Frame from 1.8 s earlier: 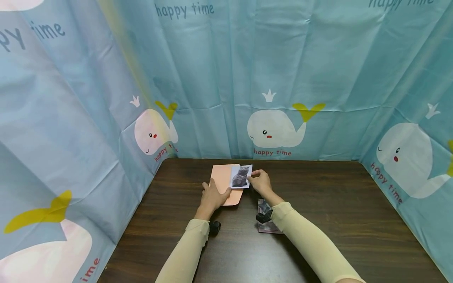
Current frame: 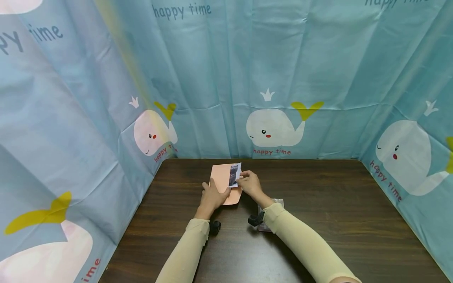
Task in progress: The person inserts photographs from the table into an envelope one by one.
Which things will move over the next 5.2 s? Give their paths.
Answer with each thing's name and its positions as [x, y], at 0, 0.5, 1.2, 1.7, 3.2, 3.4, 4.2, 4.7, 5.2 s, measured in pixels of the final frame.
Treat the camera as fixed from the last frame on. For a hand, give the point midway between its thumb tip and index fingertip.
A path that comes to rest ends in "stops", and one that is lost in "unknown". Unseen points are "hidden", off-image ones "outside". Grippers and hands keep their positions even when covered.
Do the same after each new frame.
right hand: [234, 179] [231, 179] [228, 180] [227, 180] [258, 198] [267, 204] [277, 218] stops

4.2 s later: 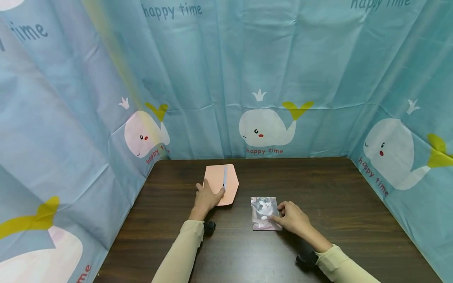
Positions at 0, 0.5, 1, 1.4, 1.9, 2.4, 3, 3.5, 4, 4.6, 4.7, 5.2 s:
husky puppy photograph: [265, 214] [265, 215] [262, 216] [259, 210] [252, 191] [243, 179] [237, 175] [234, 175] [231, 175] [229, 175] stops
right hand: [271, 216] [269, 220] [270, 219] [269, 211] [260, 194] [251, 183] [244, 178] [240, 177] [235, 178] [230, 179] [229, 179] [225, 181]

